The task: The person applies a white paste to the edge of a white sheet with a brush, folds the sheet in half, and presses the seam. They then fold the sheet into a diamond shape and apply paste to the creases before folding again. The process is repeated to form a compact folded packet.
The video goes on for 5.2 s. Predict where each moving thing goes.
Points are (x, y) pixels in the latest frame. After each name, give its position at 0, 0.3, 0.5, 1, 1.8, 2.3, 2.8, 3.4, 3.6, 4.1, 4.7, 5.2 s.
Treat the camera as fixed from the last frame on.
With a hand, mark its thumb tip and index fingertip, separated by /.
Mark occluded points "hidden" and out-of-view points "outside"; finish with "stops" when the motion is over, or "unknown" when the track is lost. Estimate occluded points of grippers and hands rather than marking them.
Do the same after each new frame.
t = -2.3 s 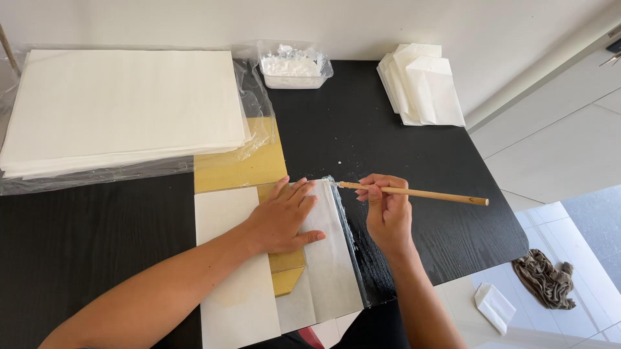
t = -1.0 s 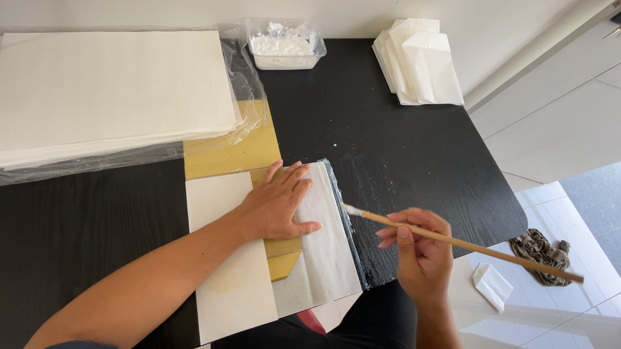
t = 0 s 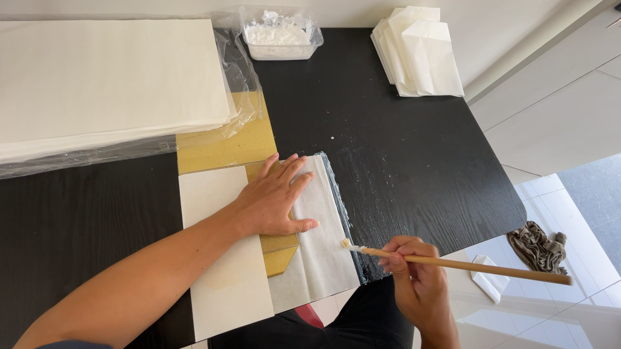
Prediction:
wooden paste brush: (456, 264) (443, 258) (456, 267) (453, 270) (464, 280) (505, 305) (461, 311) (480, 317) (492, 313) (480, 307) (415, 246) (462, 276)
right hand: (394, 256)/(400, 254) (385, 243)/(389, 240) (394, 260)/(399, 258) (394, 256)/(398, 253) (402, 265)/(405, 262) (437, 297)/(436, 290) (407, 283)/(398, 284) (419, 306)/(412, 316) (436, 289)/(427, 295) (421, 295)/(410, 302) (377, 229)/(370, 232) (411, 269)/(404, 277)

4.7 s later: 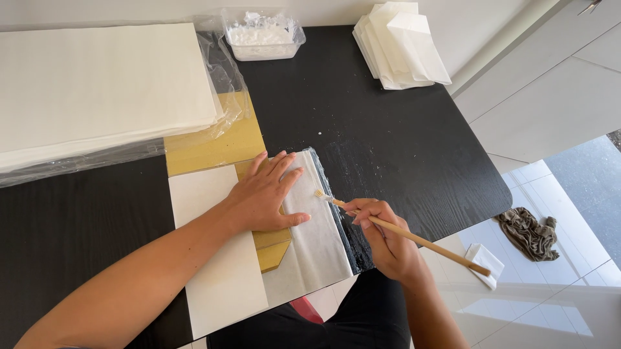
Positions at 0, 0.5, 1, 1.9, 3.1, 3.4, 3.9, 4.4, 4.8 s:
wooden paste brush: (403, 233) (450, 259) (471, 238) (369, 129) (391, 170) (405, 192) (418, 232) (475, 208) (398, 35)
white paper sheet: (260, 242) (260, 241) (262, 242) (263, 239) (262, 239) (262, 239) (261, 239) (263, 240) (267, 230)
left hand: (307, 221)/(301, 175) (309, 217)/(302, 171) (310, 217)/(302, 170) (309, 218)/(296, 174) (309, 217)/(295, 173) (310, 217)/(294, 173) (310, 215)/(295, 166) (304, 195)/(289, 155) (303, 192)/(293, 155)
right hand: (365, 218)/(359, 222) (401, 255)/(395, 264) (413, 246)/(406, 255) (344, 154)/(342, 146) (354, 175)/(356, 175) (367, 201)/(368, 200) (383, 250)/(387, 253) (413, 227)/(410, 225) (378, 37)/(374, 41)

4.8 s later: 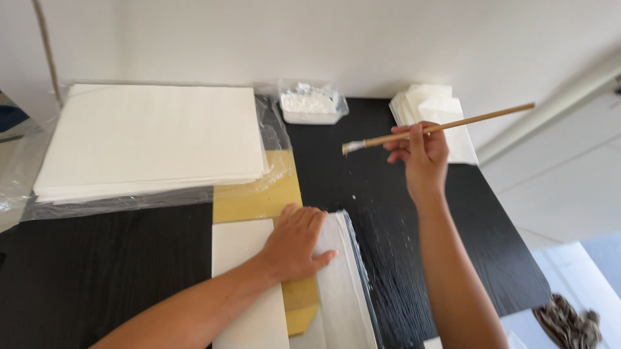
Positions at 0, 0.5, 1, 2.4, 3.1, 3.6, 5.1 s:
wooden paste brush: (439, 127) (365, 95) (366, 101) stops
white paper sheet: (293, 289) (290, 264) (290, 274) (296, 294) (293, 299) (290, 296) (273, 295)
left hand: (333, 254)/(327, 216) (338, 249)/(331, 216) (314, 207)/(315, 201) (312, 217)/(318, 199) (251, 316)/(239, 237) (266, 321)/(246, 235) (277, 311)/(263, 236)
right hand: (419, 124)/(414, 127) (357, 90)/(363, 95) (338, 140)/(340, 140) (364, 215)/(342, 210) (381, 283)/(355, 257) (371, 278)/(351, 250) (315, 254)/(288, 245)

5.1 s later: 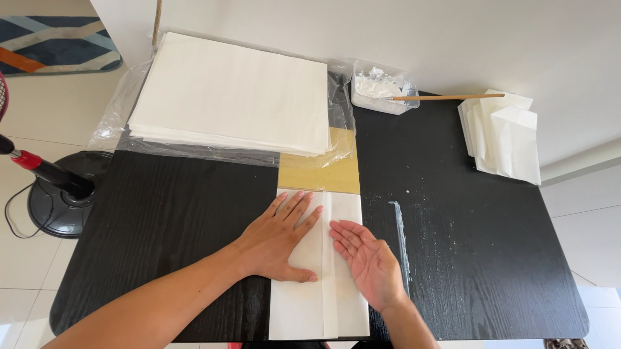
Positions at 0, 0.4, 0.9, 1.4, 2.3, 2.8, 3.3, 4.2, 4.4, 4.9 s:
white paper sheet: (320, 264) (319, 264) (320, 265) (321, 265) (338, 267) (342, 267) (339, 266) (333, 265) (323, 265) (319, 264)
right hand: (367, 236)/(340, 222) (348, 213)/(343, 190) (344, 203)/(345, 192) (341, 199)/(345, 197) (428, 218)/(391, 214) (431, 237)/(397, 239) (429, 247)/(391, 230) (420, 242)/(387, 222) (406, 238)/(364, 215) (359, 210)/(334, 207)

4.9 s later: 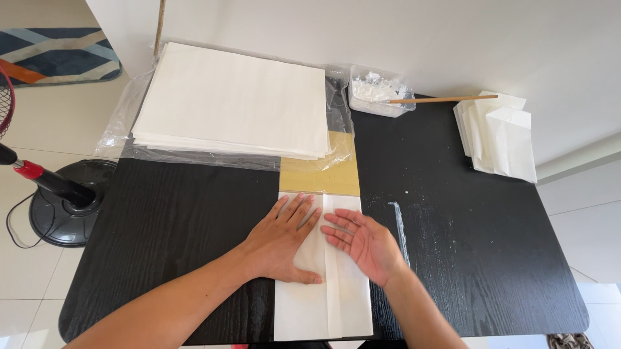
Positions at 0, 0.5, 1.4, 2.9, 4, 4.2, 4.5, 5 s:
white paper sheet: (322, 266) (324, 265) (323, 264) (326, 266) (330, 288) (327, 288) (326, 283) (328, 288)
left hand: (324, 284)/(318, 213) (323, 262)/(312, 212) (311, 241)/(324, 216) (304, 328)/(305, 283) (302, 301)/(313, 274) (300, 289)/(304, 265) (314, 271)/(308, 251) (346, 294)/(338, 259)
right hand: (360, 211)/(336, 209) (352, 190)/(341, 185) outside/(328, 338) (361, 320)/(353, 280) (347, 319)/(354, 279) (374, 305)/(359, 274) (353, 294)/(348, 271) (356, 302)/(348, 277)

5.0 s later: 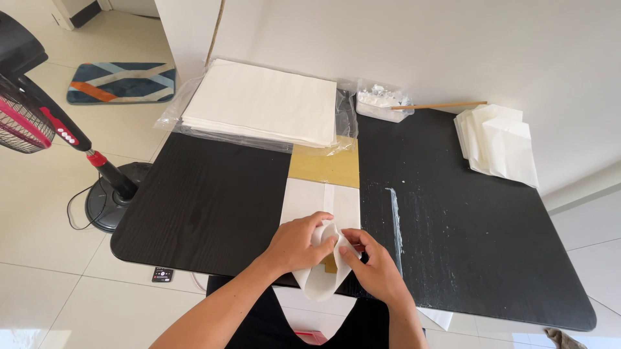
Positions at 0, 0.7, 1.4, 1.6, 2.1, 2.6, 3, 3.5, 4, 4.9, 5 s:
left hand: (335, 238)/(332, 217) (335, 225)/(329, 228) (313, 235)/(324, 227) (312, 236)/(324, 226) (311, 243)/(318, 243) (331, 259)/(319, 244) (315, 253)/(321, 230) (318, 269)/(323, 228) (322, 278)/(324, 216) (317, 287)/(322, 204) (316, 288)/(321, 205)
right hand: (342, 245)/(340, 233) (345, 246)/(348, 225) (347, 248)/(344, 226) (341, 257)/(337, 228) (359, 237)/(351, 220) (369, 238)/(357, 220) (349, 258)/(342, 227) (331, 272)/(331, 218) (326, 292)/(328, 215) (320, 290)/(324, 206) (319, 291)/(325, 204)

